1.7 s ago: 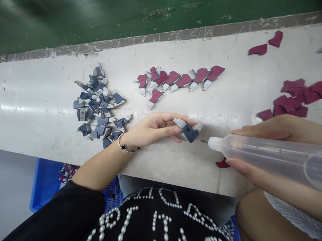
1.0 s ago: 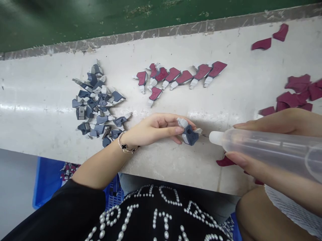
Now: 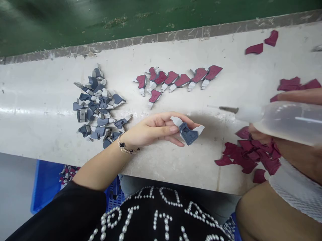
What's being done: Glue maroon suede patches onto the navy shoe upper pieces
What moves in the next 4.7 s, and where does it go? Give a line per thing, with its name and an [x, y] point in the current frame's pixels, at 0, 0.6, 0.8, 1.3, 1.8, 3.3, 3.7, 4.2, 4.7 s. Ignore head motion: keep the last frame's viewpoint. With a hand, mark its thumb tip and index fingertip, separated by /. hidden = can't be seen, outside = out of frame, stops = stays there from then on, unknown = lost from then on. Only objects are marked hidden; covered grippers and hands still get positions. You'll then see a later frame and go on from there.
clear plastic glue bottle: [287, 121] [213, 113] [217, 113] stops
navy and grey shoe upper piece: [188, 133] [190, 135] [191, 136] [191, 139] [186, 131] [188, 131] [190, 132] [194, 138] [193, 134]
maroon suede patch: hidden hidden hidden [237, 145] [220, 155] [190, 135] [191, 135] [196, 145] [195, 139]
left hand: [179, 128]/[193, 125] [185, 142]/[191, 129] [188, 146]/[190, 132] [191, 151]/[190, 134] [191, 141]/[185, 129] [193, 144]/[188, 133] [194, 146]/[189, 134] [196, 155]/[197, 143] [195, 150]/[187, 139]
right hand: [290, 130]/[263, 97] [213, 122]/[220, 98] [239, 131]/[246, 121] [224, 143]/[240, 151] [207, 154]/[218, 158] [191, 137]/[202, 140] [194, 136]/[204, 140] [197, 137]/[195, 137] [193, 141]/[193, 137]

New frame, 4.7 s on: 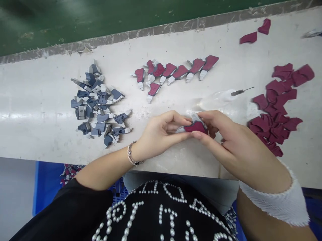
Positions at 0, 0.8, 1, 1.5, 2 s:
navy and grey shoe upper piece: [194, 123] [196, 131] [196, 131] [197, 136] [199, 137]
maroon suede patch: [196, 127] [195, 138] [196, 138] [196, 143] [199, 142]
left hand: [197, 138]/[188, 128] [198, 146]/[195, 134] [199, 146]/[195, 134] [201, 154]/[194, 144] [198, 152]/[195, 144]
right hand: [194, 129]/[193, 126] [197, 132]/[198, 137] [197, 130]/[203, 141] [197, 139]/[196, 140] [197, 146]/[193, 137]

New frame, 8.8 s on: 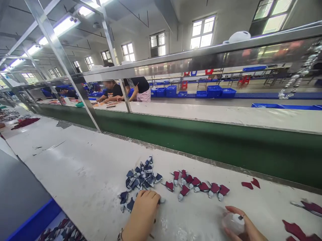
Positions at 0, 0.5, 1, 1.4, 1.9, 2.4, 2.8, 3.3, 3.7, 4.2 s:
clear plastic glue bottle: hidden [240, 237] outside outside outside outside outside outside outside outside
navy and grey shoe upper piece: [159, 200] [202, 216] [201, 223] outside outside outside outside outside outside outside
left hand: [153, 205]/[162, 204] [200, 205]/[199, 210] [214, 235]/[203, 225] outside outside outside outside outside outside/[210, 240] outside/[209, 240]

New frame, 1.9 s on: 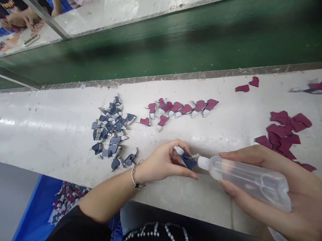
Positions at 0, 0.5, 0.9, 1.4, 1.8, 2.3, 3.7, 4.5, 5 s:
clear plastic glue bottle: [247, 179] [238, 174] [235, 174] [234, 174] [240, 179] [250, 182] [252, 180] [245, 178] hidden
navy and grey shoe upper piece: [188, 159] [187, 159] [187, 158] [187, 158] [188, 158] [187, 157] [187, 164] [188, 166] [187, 163]
left hand: [196, 182]/[190, 155] [198, 180]/[189, 155] [199, 180]/[189, 154] [198, 177]/[188, 153] [198, 178]/[188, 153] [199, 180]/[186, 154] [196, 191]/[187, 160] [197, 192]/[188, 162] [196, 188]/[186, 158]
right hand: [217, 174]/[222, 166] [213, 169]/[217, 164] [211, 170]/[211, 161] [208, 171]/[209, 162] [213, 175]/[214, 167] [218, 177]/[225, 172] [222, 181]/[228, 172] [217, 179]/[220, 169] unknown

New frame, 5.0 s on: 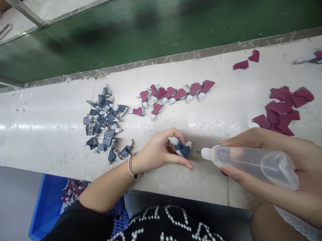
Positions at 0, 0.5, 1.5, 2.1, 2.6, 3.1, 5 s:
navy and grey shoe upper piece: [183, 149] [183, 147] [191, 160] [188, 148] [188, 146] [188, 148] [193, 154]
maroon suede patch: hidden hidden [241, 159] [200, 164] [191, 153] [189, 155] [193, 163]
left hand: [192, 173]/[181, 145] [192, 169]/[181, 144] [195, 171]/[190, 151] [195, 157]/[184, 146] [195, 159]/[186, 146] [196, 161]/[187, 147] [201, 175]/[193, 159]

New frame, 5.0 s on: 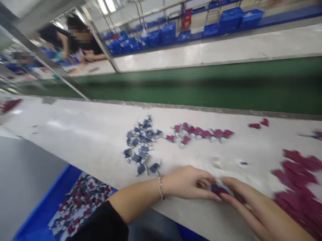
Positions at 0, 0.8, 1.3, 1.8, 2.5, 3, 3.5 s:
clear plastic glue bottle: [231, 164] [231, 164] [231, 164] [231, 164] [231, 164] [231, 164] [242, 177]
navy and grey shoe upper piece: [219, 187] [227, 194] [224, 197] [223, 197] [227, 200] [196, 148] [194, 146]
maroon suede patch: [220, 192] hidden hidden hidden [228, 204] [207, 166] [195, 144]
left hand: [228, 209]/[218, 194] [227, 206]/[222, 201] [217, 201]/[213, 198] [219, 205]/[211, 199] [231, 218]/[218, 205] [204, 160]/[194, 151] [159, 174]/[159, 170]
right hand: [225, 199]/[215, 184] [227, 200]/[212, 182] [224, 200]/[212, 189] [218, 195]/[221, 206] [232, 209]/[218, 193] [229, 180]/[237, 175] [233, 178]/[238, 170]

